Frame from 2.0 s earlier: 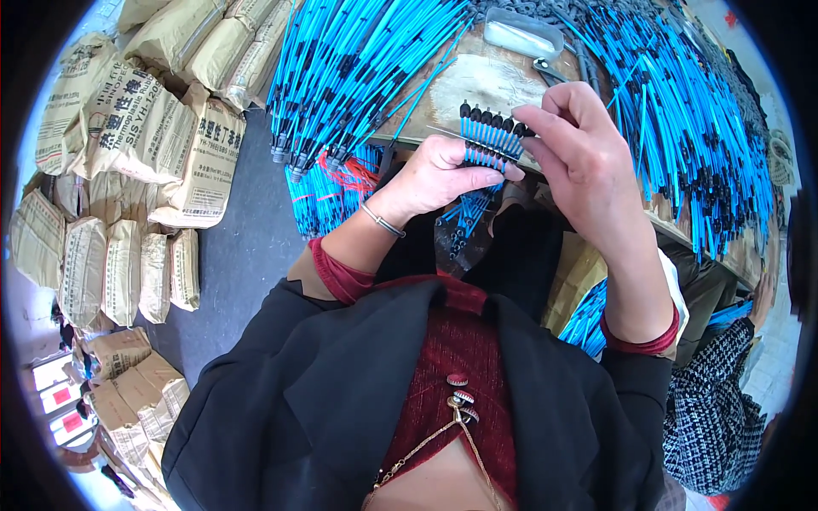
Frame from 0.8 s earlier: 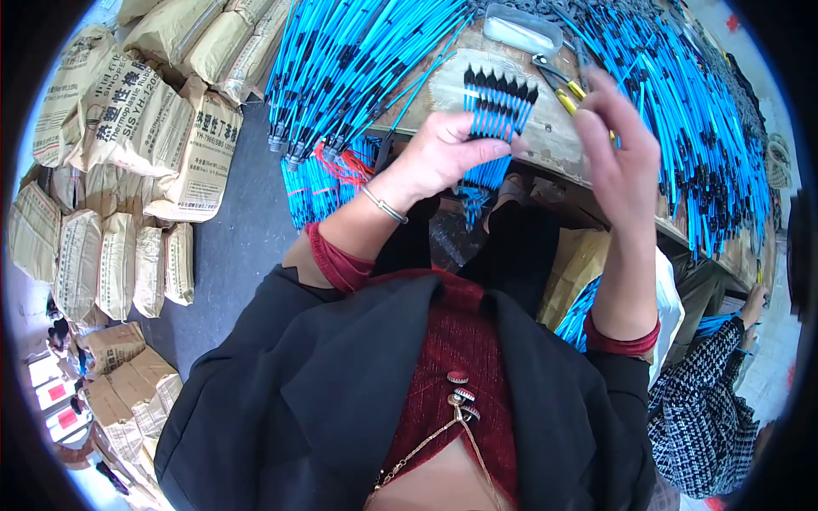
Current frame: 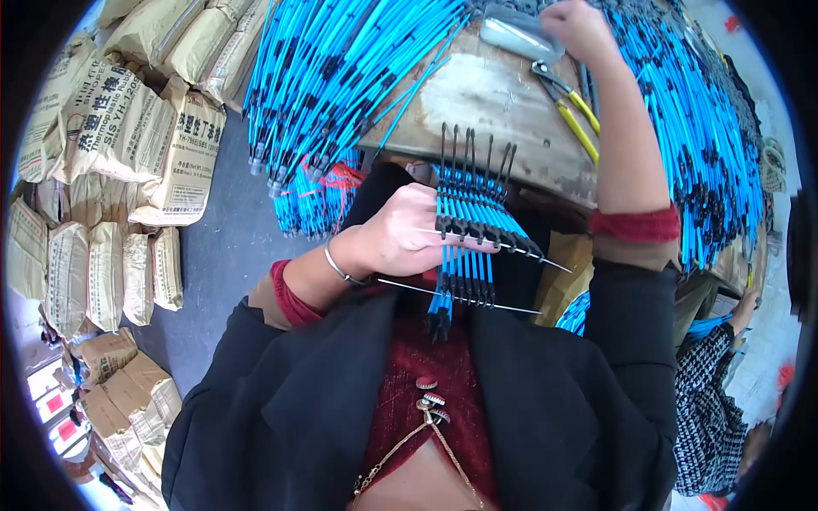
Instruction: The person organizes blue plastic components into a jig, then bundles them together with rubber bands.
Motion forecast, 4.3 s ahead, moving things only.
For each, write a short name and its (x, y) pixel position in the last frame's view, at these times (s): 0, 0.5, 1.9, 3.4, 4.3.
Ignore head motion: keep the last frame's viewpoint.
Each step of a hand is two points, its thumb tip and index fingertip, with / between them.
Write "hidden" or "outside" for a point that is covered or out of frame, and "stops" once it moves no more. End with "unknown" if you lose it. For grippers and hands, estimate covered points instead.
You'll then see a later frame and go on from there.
bundle of blue ribs with black tips: (470, 224) (467, 212) (485, 215) (476, 224) (467, 209)
left hand: (465, 247)/(496, 229) (464, 239)/(491, 233) (480, 243)/(511, 235) (458, 247)/(495, 234) (461, 227)/(488, 219)
right hand: (546, 23)/(548, 18) (521, 20)/(524, 19) (565, 183)/(563, 173) (542, 140)/(535, 129) (521, 118)/(515, 110)

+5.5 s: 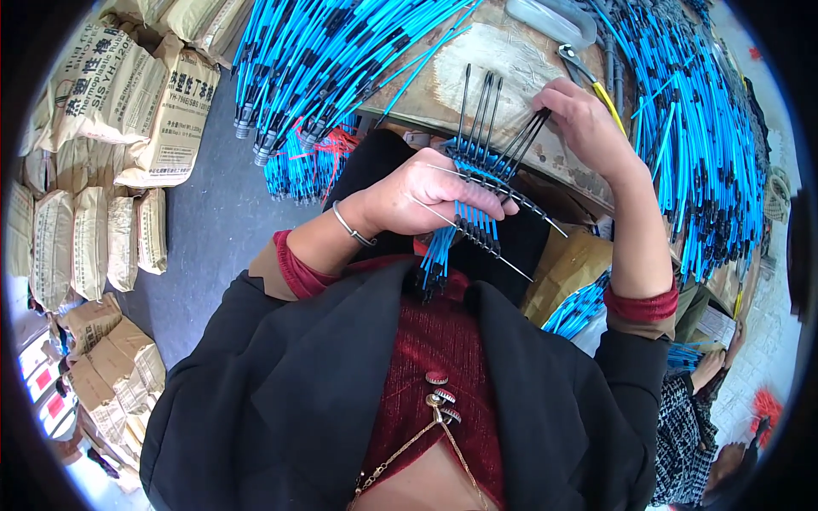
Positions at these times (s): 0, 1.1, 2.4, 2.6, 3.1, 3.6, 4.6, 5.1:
bundle of blue ribs with black tips: (476, 187) (475, 189) (478, 189) (477, 188) (477, 188) (475, 186) (471, 183) (451, 310)
thin metal wire: hidden hidden hidden hidden (489, 69) (505, 75) (480, 66) hidden
left hand: (475, 233)/(497, 219) (478, 226)/(499, 213) (484, 227)/(502, 215) (485, 223)/(501, 214) (482, 212)/(505, 208) unknown
right hand: (558, 115)/(544, 106) (559, 117)/(539, 102) (557, 110)/(532, 98) (554, 108)/(529, 97) (541, 103)/(516, 91) (532, 101)/(514, 89) (521, 95)/(493, 79) (471, 236)/(447, 228)

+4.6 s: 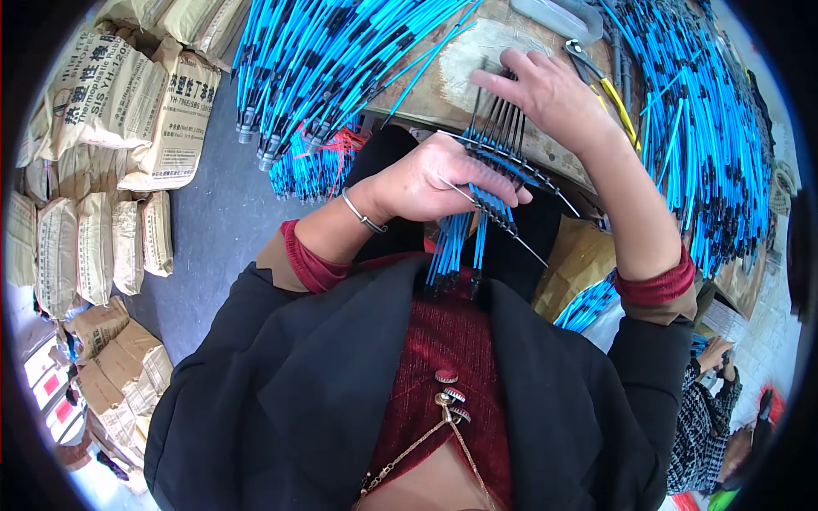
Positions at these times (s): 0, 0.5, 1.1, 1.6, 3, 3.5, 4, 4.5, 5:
bundle of blue ribs with black tips: (481, 181) (462, 310) (484, 236) (483, 230) (482, 215) (486, 215) (472, 224) (470, 215) (467, 217)
gray plastic hub: hidden hidden hidden hidden hidden (561, 61) (466, 143) stops
left hand: (479, 207)/(508, 205) (450, 338)/(469, 337) (496, 244)/(507, 235) (463, 247)/(468, 209) outside (571, 72)/(572, 32) (458, 138)/(475, 115) (461, 157)/(470, 118) (462, 170)/(467, 117)
right hand: (528, 92)/(499, 75) (480, 234)/(457, 227) (476, 248)/(486, 211) (464, 215)/(492, 203) (471, 194)/(491, 179) (477, 200)/(493, 182) (464, 203)/(482, 184) (461, 191)/(482, 176) (455, 193)/(479, 176)

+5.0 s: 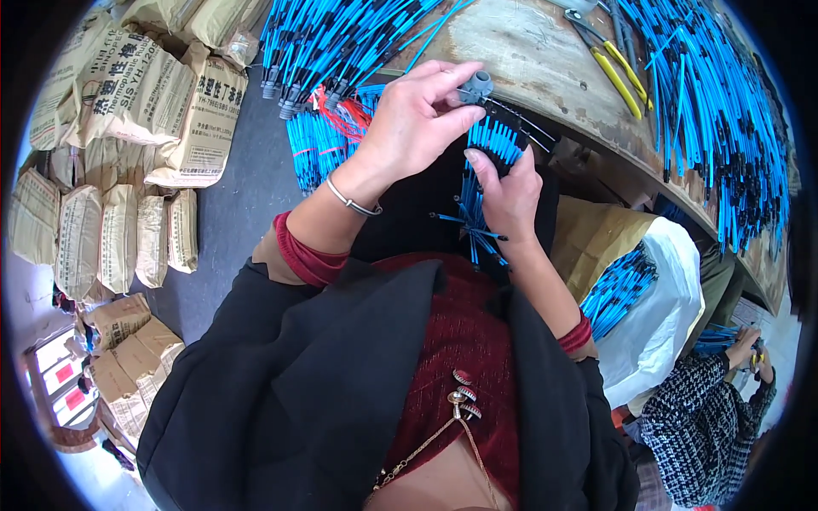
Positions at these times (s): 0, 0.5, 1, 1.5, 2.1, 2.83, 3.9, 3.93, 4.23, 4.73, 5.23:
bundle of blue ribs with black tips: (486, 176) (482, 170) (479, 163) (473, 180) (476, 195) (468, 174) (451, 185) (453, 187) (452, 181) (457, 203) (438, 199)
gray plastic hub: (476, 89) (474, 96) (465, 92) (458, 106) (475, 133) (462, 101) (433, 131) (434, 134) (435, 110) (435, 142) (414, 138)
left hand: (475, 119)/(476, 69) (469, 120)/(476, 86) (462, 117)/(463, 83) (446, 122)/(462, 86) (465, 149)/(494, 117) (472, 119)/(468, 97) (442, 144)/(449, 118) (442, 151)/(450, 125) (457, 134)/(451, 112) (460, 169)/(460, 132) (439, 170)/(445, 132)
right hand: (473, 151)/(496, 135) (478, 149)/(489, 137) (476, 139)/(489, 130) (474, 139)/(471, 144) (483, 161)/(457, 166) (475, 146)/(481, 138) (458, 161)/(467, 162) (458, 163)/(467, 164) (452, 146)/(462, 147) (461, 184)/(467, 167) (449, 181)/(450, 171)

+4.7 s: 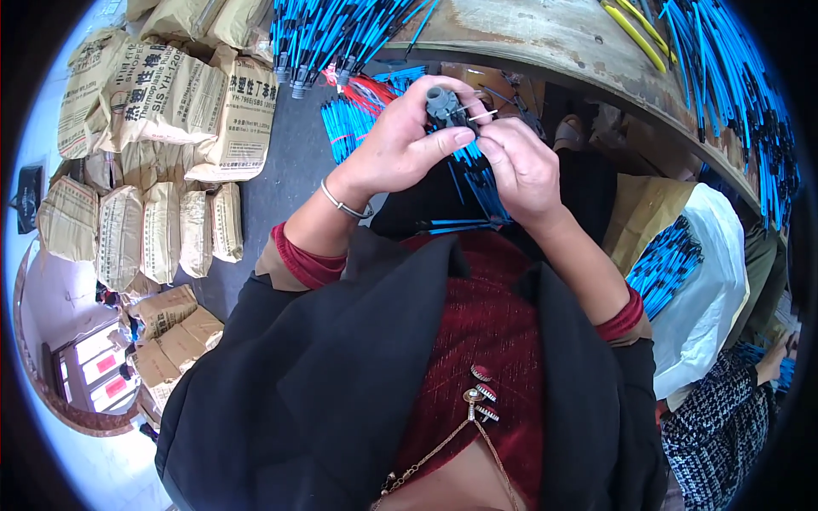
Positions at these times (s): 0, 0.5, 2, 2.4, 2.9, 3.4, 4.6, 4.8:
bundle of blue ribs with black tips: (473, 166) (453, 164) (478, 168) (492, 175) (476, 181) (480, 187) (488, 202) (488, 199)
yellow-handled pliers: (635, 27) (635, 27) (635, 27) (608, 3) (678, 60) (579, 137) (579, 216) (583, 215)
gray plastic hub: (442, 105) (420, 102) (456, 101) (486, 109) (480, 108) (486, 113) (517, 143) (511, 136)
left hand: (470, 130)/(468, 92) (449, 132)/(451, 93) (489, 117)/(480, 110) (521, 131)/(520, 116) (521, 145)/(519, 110) (535, 168)/(518, 121) (535, 209)/(554, 162) (532, 206)/(550, 162)
right hand: (477, 147)/(481, 129) (465, 145)/(465, 136) (497, 149)/(502, 137) (614, 34)/(628, 9) (652, 58)/(655, 26) (616, 156)/(581, 121) (592, 278)/(592, 217) (601, 292)/(588, 230)

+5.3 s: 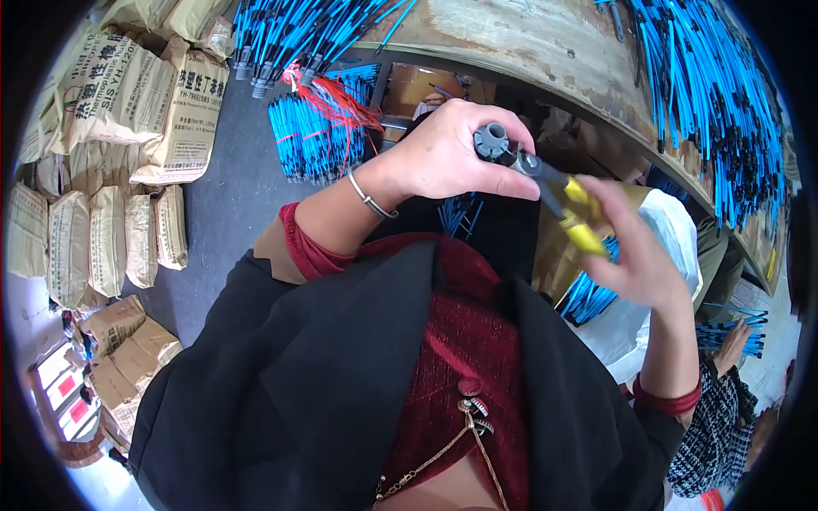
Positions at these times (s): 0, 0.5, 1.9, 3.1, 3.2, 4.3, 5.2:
bundle of blue ribs with black tips: (460, 208) (465, 211) (460, 196) (454, 215) (454, 223) (457, 212) (442, 174)
yellow-handled pliers: (562, 199) (553, 209) (566, 195) (550, 218) (525, 253) (549, 216) (603, 102)
gray plastic hub: (492, 141) (498, 143) (479, 121) (489, 150) (494, 173) (488, 144) (437, 96)
left hand: (516, 204)/(529, 161) (524, 201)/(529, 164) (502, 179)/(513, 130) (499, 215)/(518, 171) (493, 230)/(519, 191) (511, 203)/(510, 173) (485, 136)/(484, 109)
right hand: (574, 268)/(578, 207) (559, 286)/(552, 206) (541, 237)/(545, 193) (559, 263)/(573, 213) (545, 322)/(526, 275) (562, 256)/(553, 211) (604, 118)/(618, 101)

